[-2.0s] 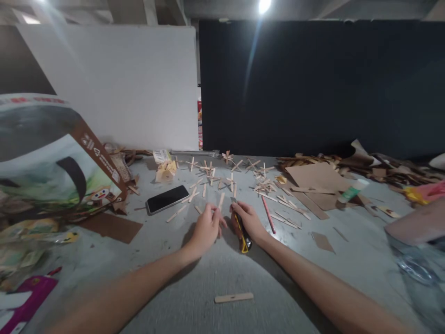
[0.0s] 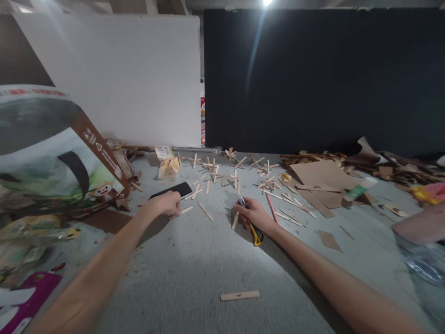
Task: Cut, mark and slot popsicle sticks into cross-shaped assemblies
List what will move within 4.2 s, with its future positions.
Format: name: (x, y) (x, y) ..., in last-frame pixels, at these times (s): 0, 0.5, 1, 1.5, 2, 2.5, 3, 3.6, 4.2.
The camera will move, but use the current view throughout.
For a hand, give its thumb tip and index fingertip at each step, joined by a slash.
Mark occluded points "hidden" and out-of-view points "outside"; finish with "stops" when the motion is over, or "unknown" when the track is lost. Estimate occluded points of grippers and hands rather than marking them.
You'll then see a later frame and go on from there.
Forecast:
yellow and black utility knife: (252, 227) (253, 228) (252, 228) (252, 228) (253, 225) (253, 222) (254, 214) stops
wooden popsicle stick: (236, 218) (236, 218) (236, 219) (236, 219) (237, 218) (233, 213) (237, 195) (235, 200) (237, 197)
slotted wooden popsicle stick: (240, 295) (240, 295) (240, 295) (240, 295) (240, 295) (250, 287) (237, 219) (219, 205) (245, 247)
wooden popsicle stick: (192, 195) (195, 193) (203, 200) (202, 199) stops
left hand: (172, 217)/(173, 217) (189, 198)/(187, 204) (198, 200)/(200, 199) (196, 199)/(196, 202) (235, 306)/(231, 277) (229, 286)/(238, 295) (242, 226)/(239, 230) (227, 209)/(222, 204) (224, 222)/(230, 216)
right hand: (231, 206)/(237, 209) (231, 205)/(238, 209) (232, 205)/(238, 209) (232, 205)/(239, 209) (233, 205)/(240, 210) (236, 204)/(241, 204) (242, 194)/(244, 196) stops

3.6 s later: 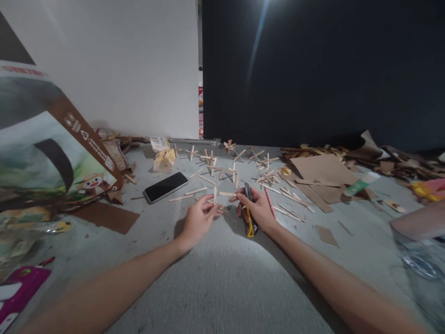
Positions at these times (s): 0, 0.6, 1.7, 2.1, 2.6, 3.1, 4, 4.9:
yellow and black utility knife: (249, 212) (251, 211) (248, 215) (248, 216) (248, 215) (248, 211) (238, 222) (241, 215)
wooden popsicle stick: (232, 195) (234, 191) (232, 198) (232, 199) (232, 198) (238, 193) (223, 200) (223, 200)
slotted wooden popsicle stick: (215, 199) (241, 242) (241, 242) (241, 242) (239, 248) (210, 191) (212, 194) (215, 195)
wooden popsicle stick: (202, 206) (202, 206) (216, 229) (224, 233) (219, 237) (213, 241) stops
left hand: (223, 204)/(218, 198) (220, 216)/(226, 210) (219, 228)/(219, 226) (227, 233)/(231, 221) (233, 243)/(231, 242) (216, 195)/(215, 198) (214, 204)/(214, 193) (215, 205)/(216, 195)
right hand: (236, 193)/(237, 195) (238, 191)/(240, 193) (233, 194)/(236, 196) (233, 194)/(236, 197) (233, 194)/(236, 197) (240, 188)/(241, 192) (224, 201)/(225, 209) (224, 200)/(225, 208)

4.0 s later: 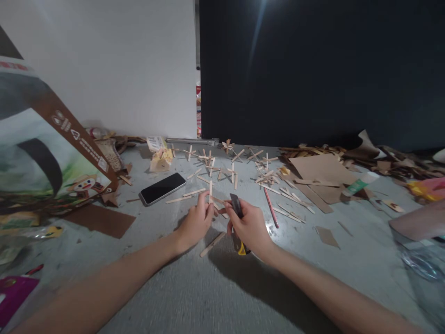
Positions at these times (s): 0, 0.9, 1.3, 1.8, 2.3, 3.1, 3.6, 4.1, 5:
yellow and black utility knife: (238, 225) (241, 218) (240, 221) (238, 218) (236, 217) (232, 219) (223, 227) (264, 221) (264, 221)
wooden popsicle stick: (222, 202) (222, 202) (221, 204) (221, 199) (220, 204) (225, 200) (214, 192) (206, 190) (214, 196)
slotted wooden popsicle stick: (211, 196) (214, 196) (214, 199) (213, 196) (216, 197) (222, 195) (215, 200) (207, 193) (212, 205)
wooden popsicle stick: (213, 244) (213, 244) (213, 244) (213, 244) (213, 244) (213, 244) (213, 244) (213, 244) (233, 204)
right hand: (223, 203)/(225, 211) (224, 202)/(225, 210) (224, 204)/(223, 214) (225, 204)/(227, 218) (224, 205)/(230, 221) (225, 211)/(228, 220) (219, 225)/(220, 224) (213, 225)/(218, 223) (233, 203)/(230, 201)

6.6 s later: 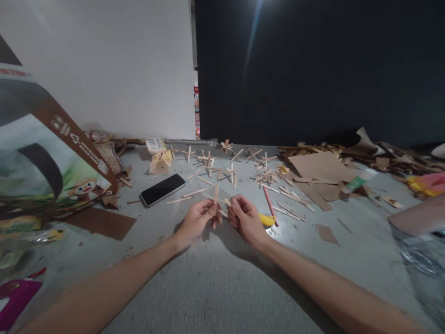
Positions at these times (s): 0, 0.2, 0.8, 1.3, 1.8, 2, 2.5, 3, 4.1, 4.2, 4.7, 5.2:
wooden popsicle stick: (216, 197) (217, 197) (217, 196) (214, 201) (215, 202) (215, 202) (215, 207) (213, 212) (220, 211) (220, 211) (216, 210) (214, 205)
slotted wooden popsicle stick: (215, 204) (215, 204) (214, 200) (214, 204) (215, 205) (215, 205) (217, 210) (218, 215) (223, 224) (224, 224) (222, 206) (216, 204)
wooden popsicle stick: (230, 205) (228, 205) (230, 203) (232, 203) (233, 206) (232, 205) (231, 206) (231, 209) (230, 207) (232, 204) (244, 195) (232, 209)
left hand: (221, 204)/(221, 211) (222, 205)/(221, 211) (223, 205)/(222, 211) (223, 206)/(224, 208) (224, 207)/(225, 209) (223, 206)/(224, 210) (217, 208)/(222, 208) (211, 213)/(224, 205) (216, 203)/(219, 205) (217, 207)/(220, 206) (211, 208)/(216, 212) (206, 206)/(209, 207)
right hand: (232, 200)/(232, 208) (232, 199)/(233, 208) (232, 199)/(234, 208) (232, 200)/(232, 214) (231, 199)/(236, 221) (230, 200)/(235, 221) (229, 203)/(228, 216) (231, 207)/(231, 224) (236, 208)/(233, 222) (238, 205)/(234, 220) (248, 198)/(243, 211) (238, 208)/(233, 220)

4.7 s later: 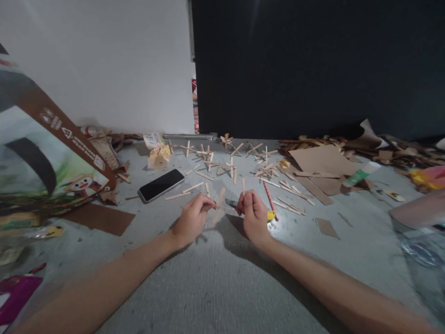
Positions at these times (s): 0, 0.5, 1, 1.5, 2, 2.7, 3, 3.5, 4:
wooden popsicle stick: (215, 205) (213, 201) (215, 203) (212, 202) (211, 204) (213, 203) (220, 202) (209, 196) hidden
slotted wooden popsicle stick: (220, 201) (215, 199) (213, 202) (212, 203) (212, 202) (215, 203) (215, 200) (212, 198) hidden
wooden popsicle stick: (243, 190) (231, 204) (225, 214) (223, 210) (226, 209) (228, 210) (235, 201) (229, 199) (224, 199)
left hand: (209, 203)/(215, 207) (204, 201)/(207, 202) (205, 206)/(208, 202) (203, 203)/(208, 201) (205, 200)/(204, 206) (207, 201)/(207, 209) (209, 203)/(210, 210) (207, 198)/(207, 202) (217, 199)/(224, 202)
right hand: (248, 193)/(242, 206) (237, 203)/(231, 215) (233, 206)/(230, 218) (232, 207)/(228, 217) (241, 206)/(235, 217) (235, 204)/(231, 214) (240, 197)/(236, 210) (237, 196)/(235, 208) (231, 198)/(229, 209)

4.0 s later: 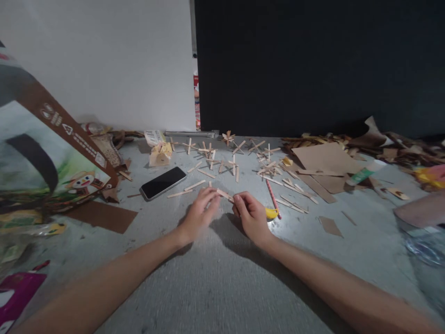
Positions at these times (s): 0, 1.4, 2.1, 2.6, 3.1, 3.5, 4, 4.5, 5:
yellow and black utility knife: (270, 213) (251, 217) (249, 217) (247, 221) (247, 220) (246, 225) (245, 229) (242, 221) (248, 221)
left hand: (220, 197)/(227, 200) (225, 204)/(226, 212) (223, 206)/(227, 213) (221, 208)/(227, 210) (221, 210)/(226, 214) (221, 210)/(227, 214) (221, 209)/(226, 214) (221, 201)/(224, 205) (221, 200)/(217, 201)
right hand: (235, 196)/(232, 207) (248, 221)/(241, 205) (249, 220)/(241, 206) (246, 221)/(238, 211) (242, 219)/(233, 213) (240, 218)/(231, 216) (239, 218)/(230, 215) (238, 218)/(229, 213) (240, 218)/(234, 206)

